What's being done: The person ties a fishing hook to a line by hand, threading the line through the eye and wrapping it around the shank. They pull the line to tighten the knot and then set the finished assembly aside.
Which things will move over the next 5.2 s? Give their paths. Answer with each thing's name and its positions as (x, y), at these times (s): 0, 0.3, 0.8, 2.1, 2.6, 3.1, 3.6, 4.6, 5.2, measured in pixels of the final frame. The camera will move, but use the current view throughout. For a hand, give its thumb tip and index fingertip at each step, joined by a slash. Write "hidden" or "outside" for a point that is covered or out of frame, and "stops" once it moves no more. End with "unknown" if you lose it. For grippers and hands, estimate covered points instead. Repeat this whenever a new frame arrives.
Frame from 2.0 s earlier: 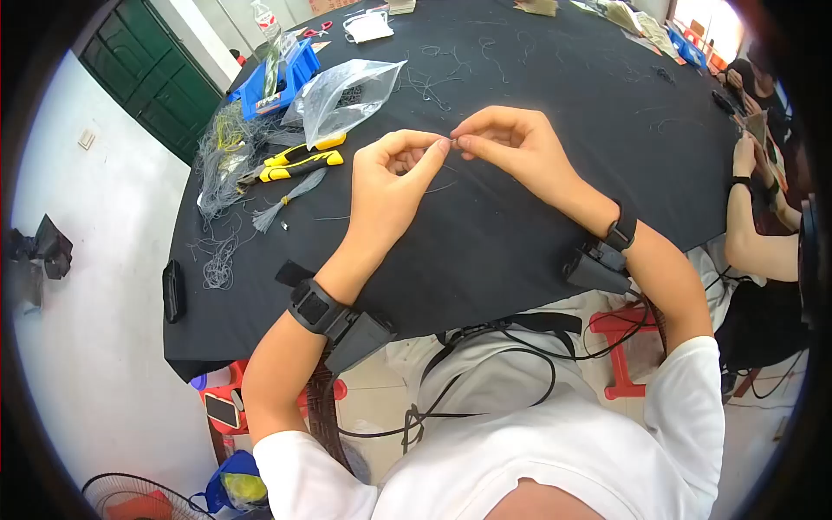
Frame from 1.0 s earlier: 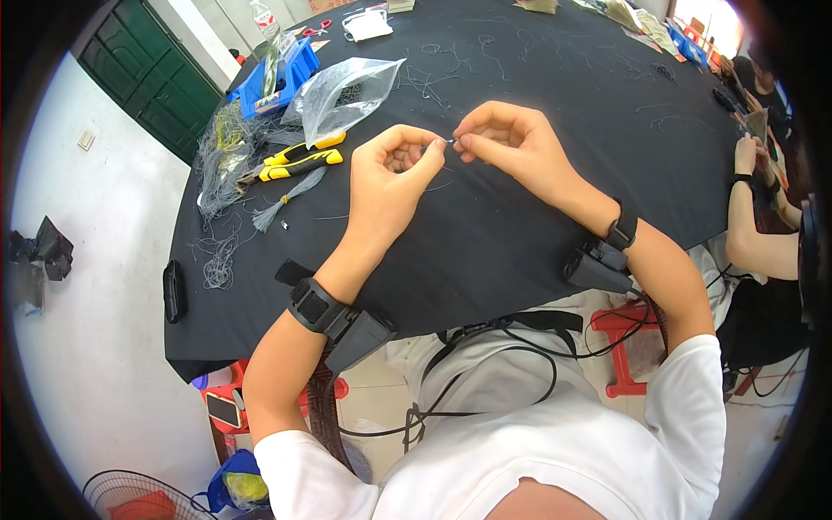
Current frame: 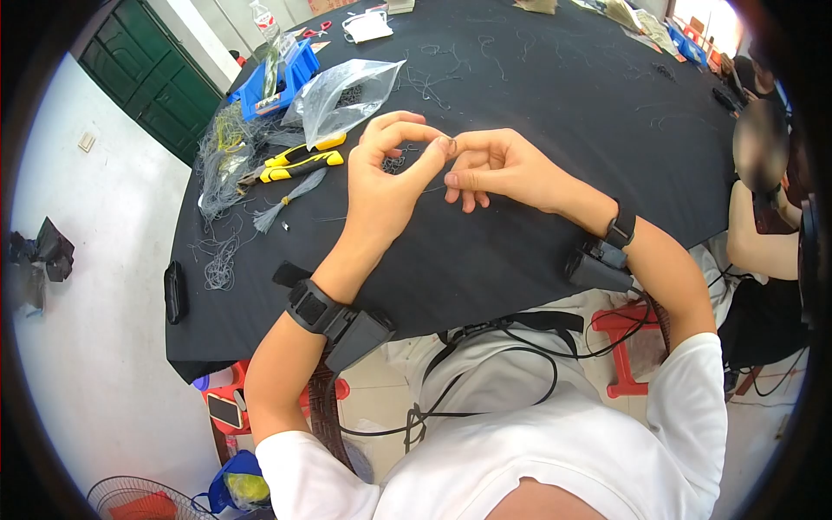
small metal fishing hook: (451, 144) (472, 157) (489, 188) (491, 203) (462, 151) (460, 147) (464, 146) (466, 153) (456, 153)
thin gray fishing line: (435, 190) (462, 147) (492, 127) (525, 107) (488, 141) (469, 194) (474, 192) (477, 190) (468, 195)
left hand: (440, 145)/(437, 140) (455, 153)/(458, 151) (471, 189)/(472, 186) (476, 205)/(472, 199) (437, 157)/(437, 148) (441, 153)/(444, 147) (445, 153)/(450, 140) (449, 161)/(457, 148) (449, 148)/(449, 143)
right hand: (453, 177)/(439, 174) (460, 160)/(450, 161) (526, 69)/(516, 63) (588, 34)/(592, 30) (523, 64)/(513, 58) (479, 133)/(482, 119) (477, 142)/(482, 128) (480, 145)/(479, 130) (473, 153)/(456, 145)

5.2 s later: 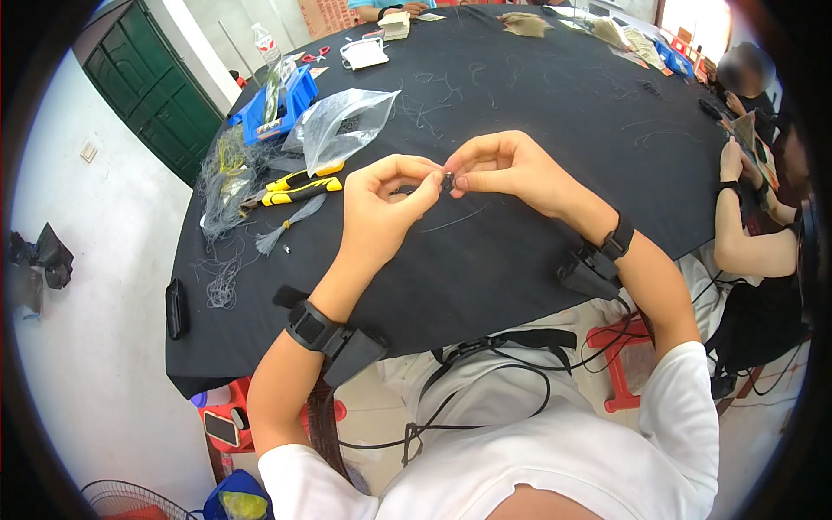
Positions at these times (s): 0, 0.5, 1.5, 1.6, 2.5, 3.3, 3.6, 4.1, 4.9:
thin gray fishing line: (459, 220) (455, 231) (459, 229) (462, 229) (452, 181) (454, 251) (447, 253) (461, 220) (454, 235)
left hand: (441, 177)/(441, 173) (432, 174)/(435, 170) (435, 177)/(437, 177) (433, 176)/(439, 179) (435, 179)/(431, 173) (443, 178)/(443, 169) (434, 165)/(433, 158) (440, 172)/(440, 163) (432, 167)/(430, 159)
right hand: (464, 182)/(448, 174) (453, 180)/(446, 181) (456, 180)/(450, 181) (455, 183)/(451, 186) (468, 174)/(467, 166) (457, 188)/(464, 197) (451, 196)/(472, 200) (476, 157)/(489, 167) (449, 206)/(457, 211)

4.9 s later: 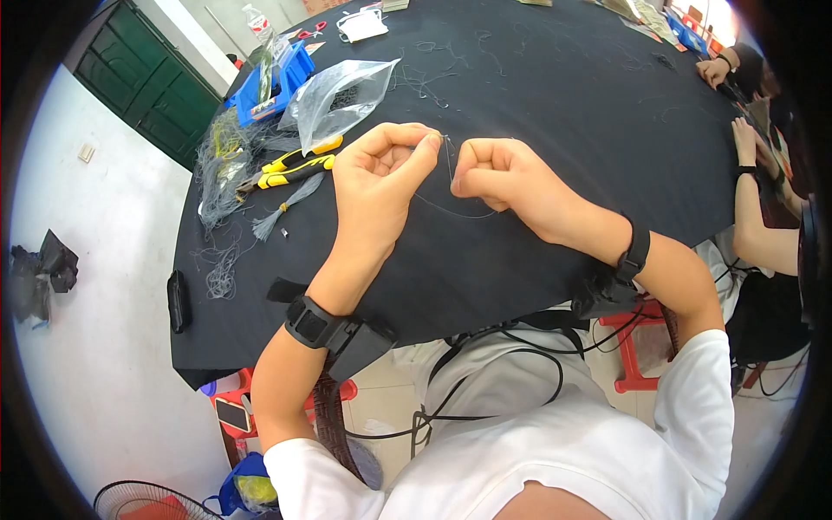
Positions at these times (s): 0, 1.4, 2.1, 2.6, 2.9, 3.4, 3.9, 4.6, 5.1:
small metal fishing hook: (447, 143) (462, 157) (455, 144) (486, 172) (482, 169) (456, 146) (461, 151) (480, 166) (458, 148)
thin gray fishing line: (462, 216) (463, 194) (441, 185) (483, 147) (478, 153) (446, 188) (457, 167) (474, 154) (447, 185)
left hand: (434, 140)/(432, 131) (451, 161)/(452, 146) (444, 145)/(443, 139) (472, 181)/(473, 172) (465, 179)/(469, 166) (442, 146)/(442, 131) (454, 156)/(455, 149) (465, 173)/(466, 158) (444, 155)/(445, 144)
right hand: (455, 183)/(465, 189) (462, 163)/(454, 169) (460, 195)/(468, 188) (486, 128)/(485, 119) (478, 135)/(476, 137) (460, 183)/(467, 182) (468, 177)/(477, 169) (468, 143)/(471, 150) (460, 198)/(474, 194)

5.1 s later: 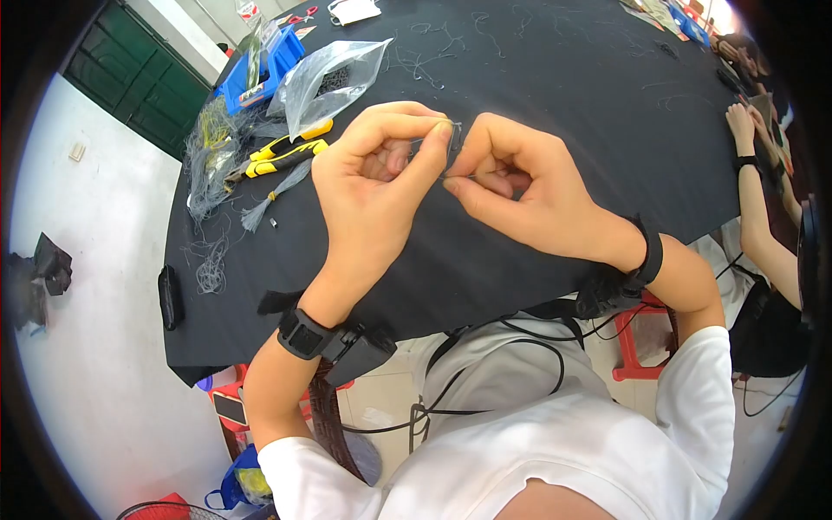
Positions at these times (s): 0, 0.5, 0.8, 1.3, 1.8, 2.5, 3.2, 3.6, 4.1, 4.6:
small metal fishing hook: (456, 131) (492, 164) (491, 159) (459, 137) (462, 133) (486, 149) (462, 132) (498, 155) (496, 163) (494, 167)
thin gray fishing line: (445, 172) (486, 149) (478, 142) (459, 186) (453, 157) (480, 130) (451, 169) (495, 145) (491, 135) (490, 158)
left hand: (441, 139)/(442, 126) (477, 173)/(479, 160) (470, 170)/(474, 157) (444, 143)/(444, 126) (449, 143)/(449, 131) (468, 162)/(470, 146) (444, 141)/(445, 126) (475, 167)/(478, 152) (468, 171)/(472, 156) (466, 166)/(469, 148)
right hand: (458, 187)/(474, 182) (484, 130)/(491, 124) (475, 117)/(477, 120) (455, 161)/(464, 161) (459, 169)/(469, 164) (480, 107)/(482, 113) (462, 191)/(474, 184) (510, 132)/(504, 116) (496, 118)/(497, 108) (470, 165)/(462, 168)

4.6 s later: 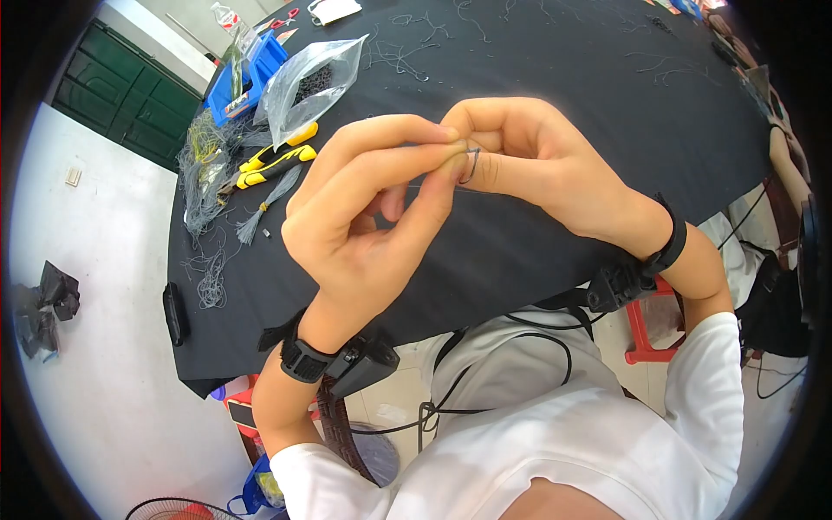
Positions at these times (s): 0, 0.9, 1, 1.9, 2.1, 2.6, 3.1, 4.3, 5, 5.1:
small metal fishing hook: (472, 162) (424, 133) (424, 134) (437, 142) (438, 147) (438, 149) (437, 157) (459, 77) (437, 120) (438, 123)
thin gray fishing line: (468, 152) (425, 124) (423, 126) (430, 134) (424, 131) (388, 121) (349, 129) (397, 75) (427, 117) (430, 119)
left hand: (443, 163)/(441, 145) (415, 130)/(408, 118) (417, 132)/(408, 120) (421, 140)/(405, 132) (414, 138)/(398, 130) (343, 113)/(328, 109) (256, 119)/(244, 121) (256, 93)/(263, 85) (407, 137)/(409, 110) (406, 137)/(409, 114)
right hand: (446, 162)/(439, 166) (436, 140)/(424, 142) (432, 140)/(426, 142) (448, 140)/(455, 148) (450, 138)/(458, 148) (460, 151)/(475, 158) (460, 156)/(480, 166) (470, 70)/(468, 93) (452, 117)/(429, 118) (454, 121)/(435, 116)

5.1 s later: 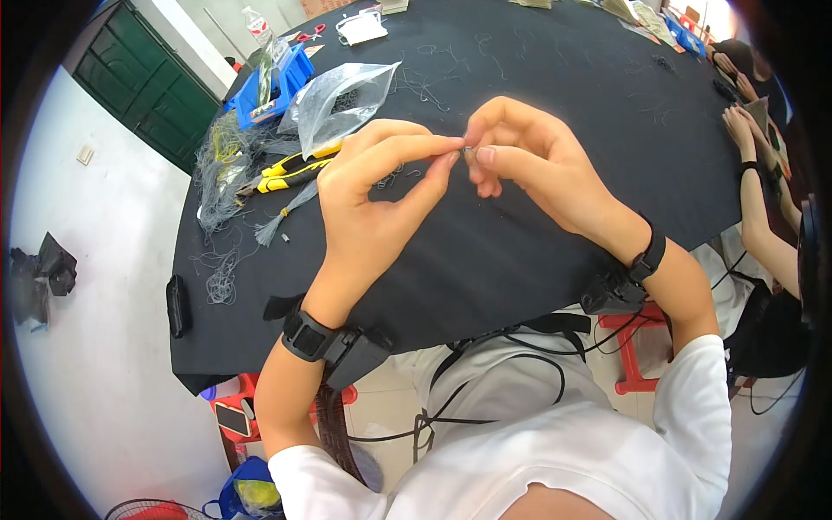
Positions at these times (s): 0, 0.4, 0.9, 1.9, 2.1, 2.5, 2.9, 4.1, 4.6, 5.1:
small metal fishing hook: (469, 152) (473, 152) (471, 161) (475, 164) (475, 164) (476, 167) (461, 165) (424, 146) hidden hidden
thin gray fishing line: (463, 148) (465, 150) (477, 158) (478, 162) (480, 162) (482, 165) (473, 161) (465, 126) (565, 83) hidden
left hand: (440, 161)/(448, 142) (444, 160)/(447, 144) (458, 166)/(462, 161) (462, 174)/(459, 170) (462, 174)/(457, 168) (465, 175)/(462, 168) (448, 161)/(454, 161) (414, 140)/(424, 151) (458, 161)/(462, 177) (467, 194)/(467, 199)
right hand: (484, 152)/(467, 145) (486, 160)/(478, 149) (486, 169)/(486, 156) (492, 166)/(481, 157) (494, 162)/(481, 157) (495, 175)/(493, 168) (493, 165)/(495, 161) (519, 114)/(521, 103) (655, 18)/(648, 11) outside

